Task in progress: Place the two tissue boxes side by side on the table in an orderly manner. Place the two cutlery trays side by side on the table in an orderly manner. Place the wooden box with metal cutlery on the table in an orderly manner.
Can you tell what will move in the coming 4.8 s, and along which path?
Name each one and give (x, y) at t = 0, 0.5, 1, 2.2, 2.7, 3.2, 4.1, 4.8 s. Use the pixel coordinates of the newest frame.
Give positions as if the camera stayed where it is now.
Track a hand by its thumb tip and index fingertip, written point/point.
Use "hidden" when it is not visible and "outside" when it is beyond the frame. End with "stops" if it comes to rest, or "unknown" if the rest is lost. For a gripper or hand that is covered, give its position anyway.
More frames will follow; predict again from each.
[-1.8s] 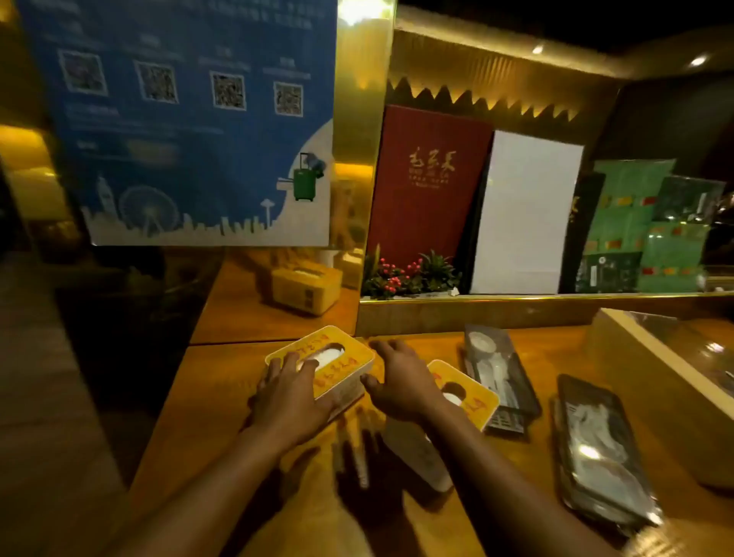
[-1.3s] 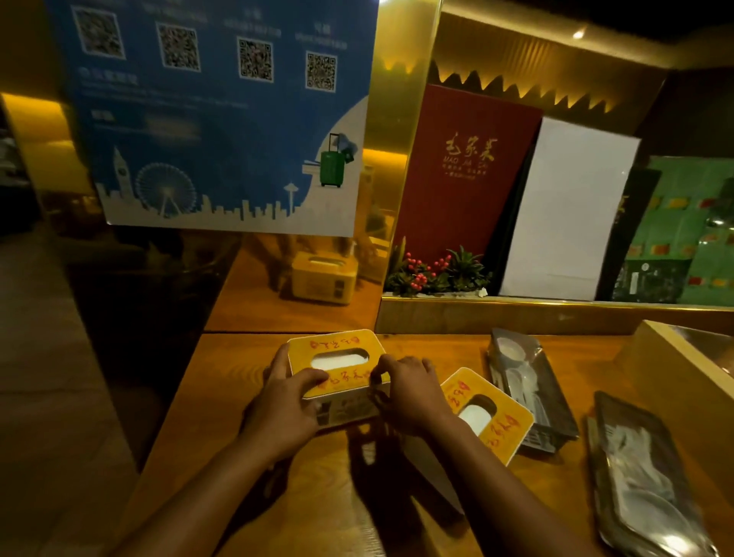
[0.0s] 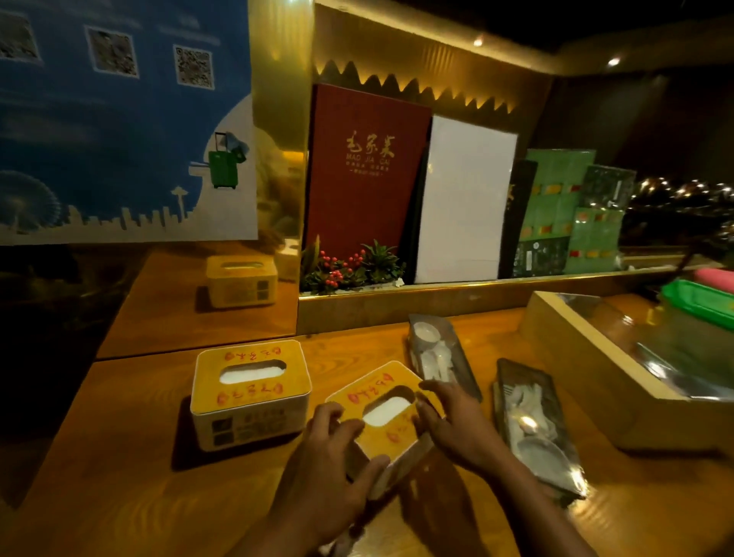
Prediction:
yellow-topped tissue box: (384, 421) (384, 420) (365, 416) stops
gray cutlery tray with spoons and saucer: (537, 427) (537, 427) (537, 427) (525, 426) (510, 399) (473, 379) (490, 375) (473, 380)
wooden cutlery box with clear lid: (628, 368) (628, 368) (628, 368) (628, 368) (628, 368) (628, 368) (628, 368) (644, 375)
left hand: (392, 458)/(370, 413) (372, 453)/(347, 391) (500, 453)/(481, 412) (566, 482)/(532, 434) (558, 437)/(543, 421) (523, 408)/(516, 395) (605, 407)/(579, 388) outside/(688, 389)
right hand: (417, 401)/(418, 381) (431, 440)/(430, 399) (457, 406)/(447, 364) (580, 494)/(551, 440) (577, 449)/(553, 410) (546, 411)/(526, 380) (723, 380)/(705, 363) (733, 382)/(713, 368)

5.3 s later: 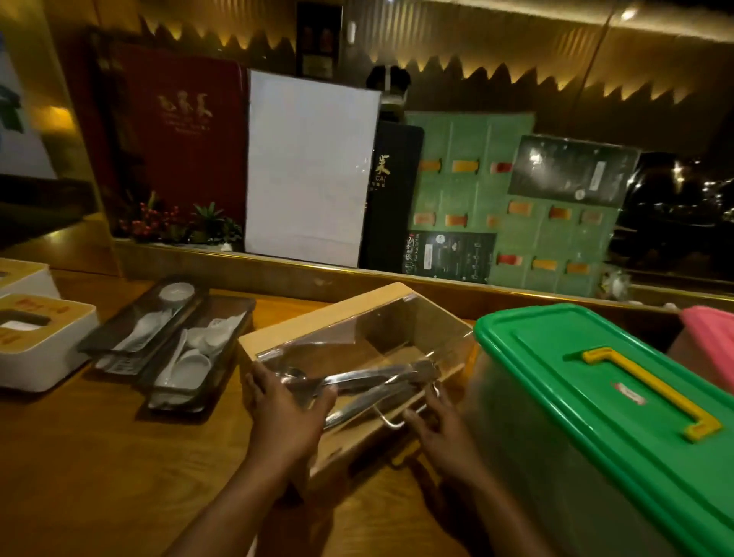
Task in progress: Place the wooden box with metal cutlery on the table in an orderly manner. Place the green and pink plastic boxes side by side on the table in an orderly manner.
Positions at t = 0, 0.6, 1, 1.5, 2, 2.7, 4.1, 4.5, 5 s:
wooden cutlery box with clear lid: (356, 379) (362, 349) (357, 339) (351, 344) (346, 340) (349, 314) stops
plastic box with green lid: (614, 425) (614, 425) (614, 425) (614, 425) (614, 425) (606, 422) (567, 379) (533, 372) (533, 372)
plastic box with pink lid: (709, 345) (709, 345) (709, 345) (709, 345) (709, 345) (709, 345) outside outside outside
left hand: (332, 384)/(243, 350) (306, 334)/(278, 302) (283, 308)/(278, 294) (270, 312)/(271, 295) (282, 306)/(271, 287) outside/(590, 397) (664, 367)/(644, 325) outside outside
right hand: (406, 413)/(420, 383) (393, 385)/(400, 368) (354, 390)/(350, 373) (346, 404)/(356, 372) (382, 407)/(397, 349) outside outside outside outside

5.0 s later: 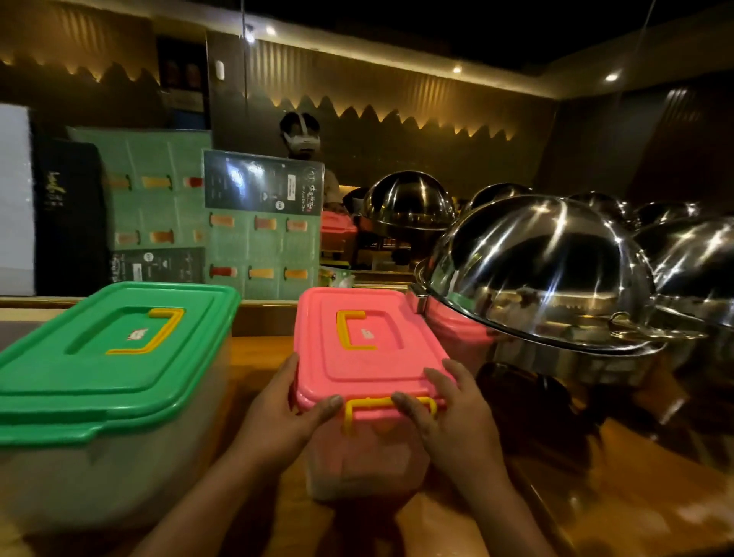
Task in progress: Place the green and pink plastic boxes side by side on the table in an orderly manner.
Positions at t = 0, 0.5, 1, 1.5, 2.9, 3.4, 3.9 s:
plastic box with green lid: (115, 385) (115, 385) (115, 385) (115, 385) (232, 349) stops
plastic box with pink lid: (365, 373) (363, 348) (356, 338) (365, 337) (376, 324) stops
left hand: (349, 400)/(324, 347) (343, 364)/(326, 325) (341, 350)/(321, 313) (247, 359)/(246, 323) (173, 364)/(170, 311) (170, 362)/(174, 307) (168, 367)/(174, 312)
right hand: (401, 392)/(425, 369) (389, 357)/(412, 337) (383, 343)/(406, 327) (310, 361)/(313, 348) (224, 369)/(272, 341) (228, 367)/(269, 346) (229, 370)/(273, 350)

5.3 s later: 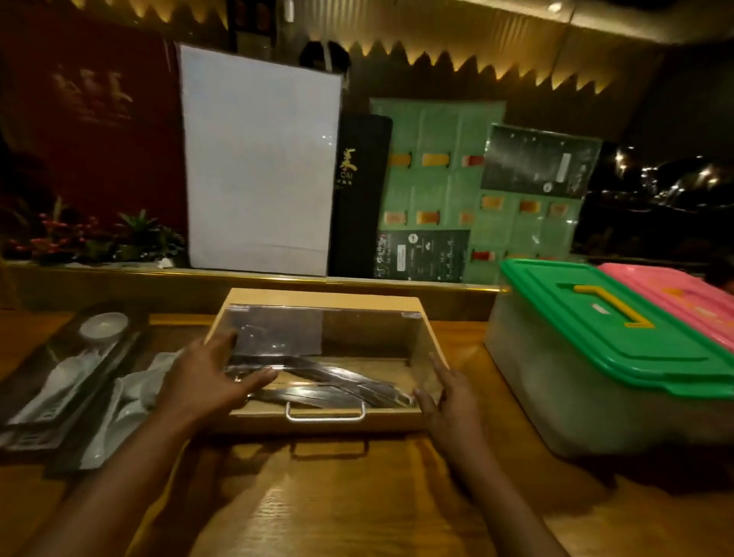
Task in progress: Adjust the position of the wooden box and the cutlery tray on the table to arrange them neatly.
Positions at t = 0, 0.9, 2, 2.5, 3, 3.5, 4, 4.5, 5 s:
gray cutlery tray with spoons and saucer: (126, 404) (126, 404) (126, 404) (126, 404) (119, 407) (141, 406) (254, 406) (282, 398) (287, 397)
wooden cutlery box with clear lid: (325, 362) (408, 376) (425, 375) (452, 373) stops
left hand: (276, 375)/(244, 325) (382, 406)/(341, 340) (409, 409)/(370, 346) (375, 415)/(353, 350) (148, 399)/(146, 364) (153, 416)/(139, 368) (253, 414)/(254, 367) (276, 405)/(279, 361) (281, 400)/(282, 356)
right hand: (416, 388)/(433, 348) (522, 410)/(535, 379) (550, 404)/(564, 369) (477, 433)/(477, 398) (131, 472)/(171, 392) (158, 475)/(196, 409) (269, 470)/(296, 413) (288, 456)/(316, 401) (285, 458)/(321, 401)

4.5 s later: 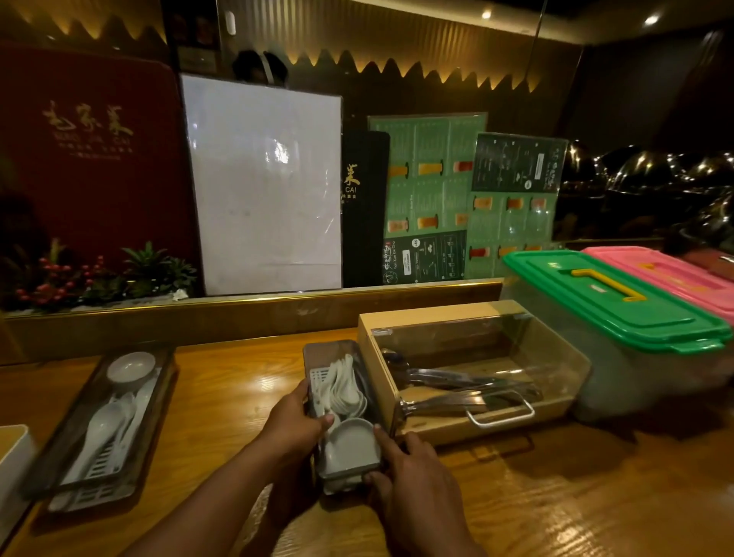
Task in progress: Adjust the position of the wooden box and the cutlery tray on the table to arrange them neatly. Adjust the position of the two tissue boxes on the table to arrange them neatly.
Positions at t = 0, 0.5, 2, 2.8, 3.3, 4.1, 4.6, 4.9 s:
yellow-topped tissue box: (13, 469) (13, 469) (13, 469) (13, 469) (13, 469) (13, 469) outside (48, 433)
gray cutlery tray with spoons and small cup: (108, 425) (108, 425) (237, 429) (274, 425) (279, 423) stops
gray cutlery tray with spoons and saucer: (343, 411) (349, 409) (318, 408) (341, 408) (341, 405) (350, 404) stops
left hand: (330, 420)/(322, 377) (334, 414)/(323, 372) (226, 446)/(207, 398) (264, 439)/(251, 392) (267, 441)/(256, 391) (146, 430)/(135, 376) outside (16, 457)/(21, 409)
right hand: (363, 464)/(377, 408) (362, 466)/(381, 407) (233, 513)/(258, 450) (347, 480)/(359, 436) (343, 478)/(357, 431) (105, 533)/(115, 486) outside (88, 458)/(127, 410)

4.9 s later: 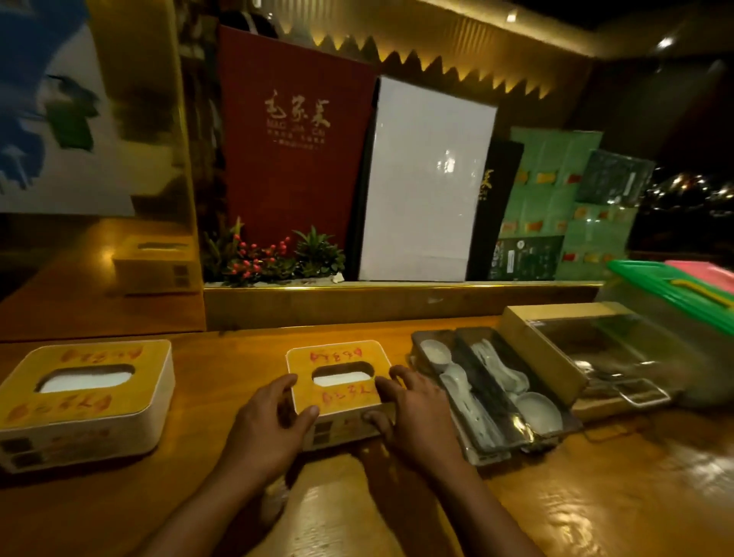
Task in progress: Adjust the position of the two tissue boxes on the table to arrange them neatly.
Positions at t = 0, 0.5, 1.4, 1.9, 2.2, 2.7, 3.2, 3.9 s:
yellow-topped tissue box: (85, 400) (85, 400) (90, 391) (135, 395) (221, 370) (281, 372) (289, 368) (293, 367)
yellow-topped tissue box: (341, 389) (382, 357) stops
left hand: (316, 408)/(295, 369) (361, 369)/(344, 337) (143, 381)/(143, 348) (103, 394)/(58, 366) (197, 376)/(169, 351) (258, 375)/(237, 348) (269, 369)/(246, 347) (272, 368)/(248, 346)
right hand: (367, 412)/(376, 375) (407, 374)/(421, 345) (172, 406)/(183, 353) (174, 407)/(187, 369) (252, 386)/(264, 345) (308, 403)/(325, 360) (320, 382)/(333, 356) (322, 380)/(335, 358)

